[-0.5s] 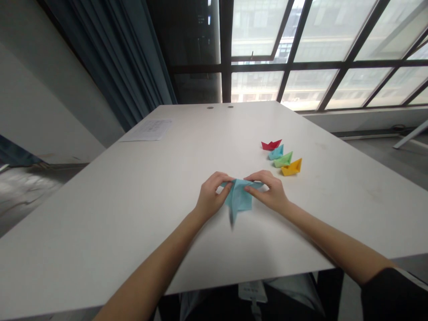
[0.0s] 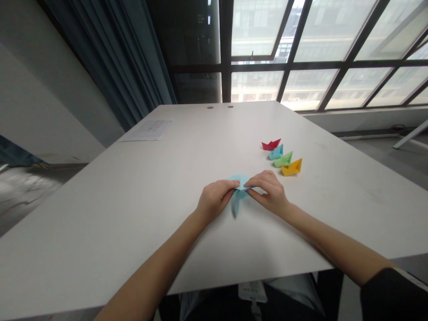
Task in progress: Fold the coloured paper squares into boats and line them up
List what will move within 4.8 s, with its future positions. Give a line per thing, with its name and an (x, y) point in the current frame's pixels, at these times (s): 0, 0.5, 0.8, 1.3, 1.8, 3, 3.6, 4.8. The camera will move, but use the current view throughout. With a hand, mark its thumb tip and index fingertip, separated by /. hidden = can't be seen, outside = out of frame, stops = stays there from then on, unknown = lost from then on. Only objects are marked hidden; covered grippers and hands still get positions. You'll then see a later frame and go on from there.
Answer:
light blue creased paper square: (239, 191) (240, 193) (240, 195) (243, 192) (243, 185) (234, 187) (238, 178) (241, 176)
left hand: (234, 190)/(240, 186) (235, 190)/(240, 186) (233, 187)/(235, 179) (234, 186)/(235, 185) (235, 185)/(233, 177) (226, 176)/(233, 182) (232, 187)/(229, 174) (239, 198)/(240, 182)
right hand: (248, 189)/(245, 188) (247, 189)/(246, 187) (246, 187)/(245, 181) (249, 181)/(250, 174) (249, 177)/(249, 172) (246, 185)/(253, 167) (249, 180)/(251, 167) (255, 174)/(249, 172)

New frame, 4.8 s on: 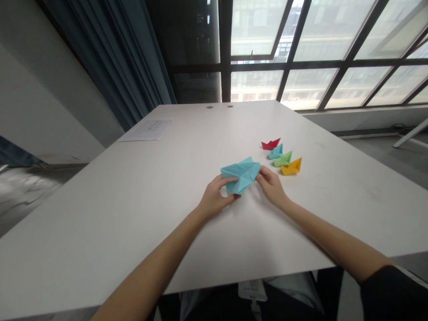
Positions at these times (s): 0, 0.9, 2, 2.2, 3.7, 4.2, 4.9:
light blue creased paper square: (241, 175) (237, 174) (240, 173) (241, 172) (228, 182) (237, 186) (241, 191)
left hand: (239, 197)/(240, 181) (236, 186)/(220, 161) (225, 177)/(223, 172) (228, 180)/(226, 172) (215, 170)/(213, 176) (226, 179)/(221, 174) (233, 185)/(228, 174)
right hand: (255, 173)/(249, 171) (245, 183)/(247, 173) (256, 168)/(255, 175) (259, 165)/(254, 171) (249, 176)/(244, 177) (243, 184)/(249, 187) (250, 179)/(252, 181)

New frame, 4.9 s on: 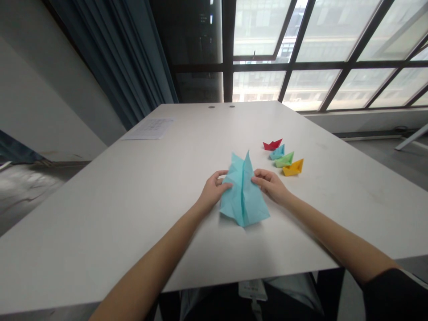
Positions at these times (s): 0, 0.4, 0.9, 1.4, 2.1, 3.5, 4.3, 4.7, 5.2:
light blue creased paper square: (242, 190) (238, 175) (240, 184) (240, 187) (238, 181) (242, 177) (238, 183) stops
left hand: (235, 184)/(229, 173) (216, 175)/(210, 160) (224, 177)/(221, 169) (226, 179)/(224, 172) (226, 176)/(224, 169) (210, 165)/(212, 160) (225, 177)/(222, 169) (226, 177)/(223, 169) (223, 177)/(220, 168)
right hand: (252, 178)/(254, 180) (264, 167)/(265, 158) (256, 175)/(253, 168) (255, 177)/(252, 169) (254, 176)/(251, 168) (261, 171)/(257, 165) (253, 177)/(250, 169) (253, 176)/(250, 169) (257, 174)/(255, 162)

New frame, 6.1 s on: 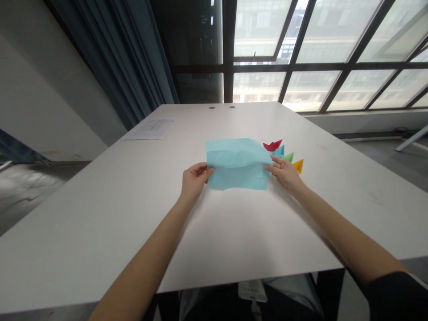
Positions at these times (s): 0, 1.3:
light blue creased paper square: (238, 164) (240, 181)
left hand: (215, 170)/(214, 166) (222, 179)/(222, 174)
right hand: (265, 167)/(263, 156) (258, 175)/(255, 169)

